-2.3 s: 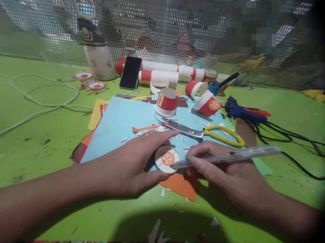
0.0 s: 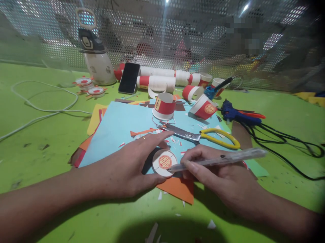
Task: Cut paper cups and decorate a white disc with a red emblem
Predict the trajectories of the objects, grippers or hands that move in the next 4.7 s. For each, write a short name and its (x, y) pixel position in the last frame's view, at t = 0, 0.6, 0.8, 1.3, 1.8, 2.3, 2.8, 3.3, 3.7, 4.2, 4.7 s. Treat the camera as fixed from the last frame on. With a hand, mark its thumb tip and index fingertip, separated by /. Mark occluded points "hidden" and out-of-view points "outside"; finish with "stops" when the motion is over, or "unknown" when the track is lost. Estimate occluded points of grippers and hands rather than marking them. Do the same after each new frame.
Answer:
clear plastic pen: (217, 161) (220, 164) (231, 155) (230, 159) (229, 159) (229, 159) (225, 156) (231, 155) (226, 158) (222, 162) (224, 161)
left hand: (165, 176)/(172, 134) (164, 176)/(175, 136) stops
right hand: (186, 163)/(184, 172) (186, 165)/(185, 174) (192, 155)/(191, 164) (192, 159)/(191, 167) (191, 160)/(190, 168) (192, 160)/(191, 168) (189, 156)/(188, 165) (194, 153)/(194, 164) (190, 157)/(188, 166) (188, 163)/(186, 169) (189, 161)/(186, 168)

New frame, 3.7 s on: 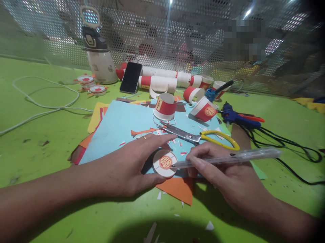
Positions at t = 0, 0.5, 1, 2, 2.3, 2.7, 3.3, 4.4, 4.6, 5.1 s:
clear plastic pen: (226, 159) (222, 163) (224, 163) (223, 163) (223, 161) (221, 163) stops
right hand: (190, 158)/(188, 166) (188, 163)/(186, 170) (189, 162)/(186, 169) (188, 163)/(186, 169) (188, 160)/(187, 168) (185, 165)/(184, 171) stops

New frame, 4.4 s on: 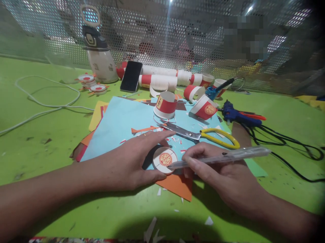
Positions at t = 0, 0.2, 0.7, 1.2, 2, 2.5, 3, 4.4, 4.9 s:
clear plastic pen: (219, 159) (219, 159) (219, 159) (222, 157) (228, 152) (221, 146) (219, 146) (213, 147) (214, 147)
right hand: (186, 160)/(185, 168) (186, 160)/(185, 167) (187, 161)/(185, 169) (186, 156)/(186, 164) (188, 150)/(186, 153) (184, 145)/(185, 149) (186, 145)/(185, 153) (182, 147)/(182, 154) (182, 148)/(182, 154)

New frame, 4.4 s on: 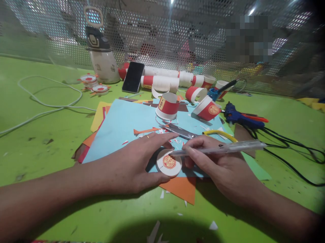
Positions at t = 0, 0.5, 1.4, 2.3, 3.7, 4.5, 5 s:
clear plastic pen: (218, 150) (218, 149) (236, 146) (234, 148) (214, 155) stops
right hand: (186, 149)/(185, 156) (186, 150)/(186, 156) (198, 141)/(195, 151) (195, 144)/(193, 150) (185, 156)/(181, 159) (185, 157)/(181, 161) (186, 157)/(180, 162)

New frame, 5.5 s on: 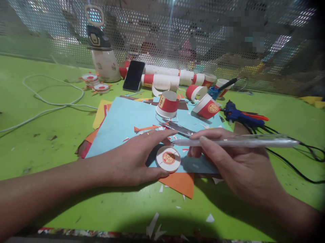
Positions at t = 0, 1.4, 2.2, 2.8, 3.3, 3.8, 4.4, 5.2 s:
clear plastic pen: (235, 142) (226, 154) (222, 155) (223, 155) (223, 156) (227, 153) (231, 156) (228, 156)
right hand: (196, 141)/(189, 148) (189, 156)/(190, 162) (188, 156)/(188, 164) (188, 158)/(188, 167) (189, 159)/(189, 168) (190, 154)/(192, 164) (190, 159)/(187, 165) (188, 159)/(185, 166)

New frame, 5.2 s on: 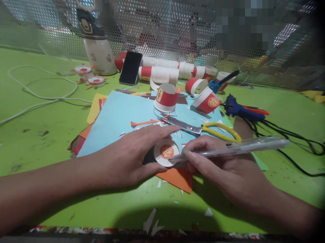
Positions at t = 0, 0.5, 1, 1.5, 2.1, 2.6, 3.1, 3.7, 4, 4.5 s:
clear plastic pen: (230, 151) (228, 151) (228, 151) (229, 151) (230, 151) (262, 142) (233, 157) (233, 150) (235, 154) (236, 155)
white disc with red emblem: (167, 153) (166, 152) (167, 153) (167, 153) (167, 153) (168, 153) (176, 168) (175, 153) (177, 160) (174, 153)
left hand: (167, 166)/(180, 130) (167, 167)/(182, 131) (167, 167)/(181, 132) (167, 167)/(182, 133) (167, 168)/(184, 134) (167, 164)/(181, 131) (173, 180)/(200, 144) (172, 169)/(185, 123) (172, 176)/(189, 128) (171, 172)/(186, 126)
right hand: (187, 154)/(184, 161) (186, 156)/(185, 167) (188, 156)/(186, 162) (188, 158)/(187, 167) (188, 158)/(187, 168) (203, 139)/(199, 145) (184, 153)/(184, 147) (188, 154)/(190, 141) (187, 146)/(191, 142) (184, 158)/(191, 144)

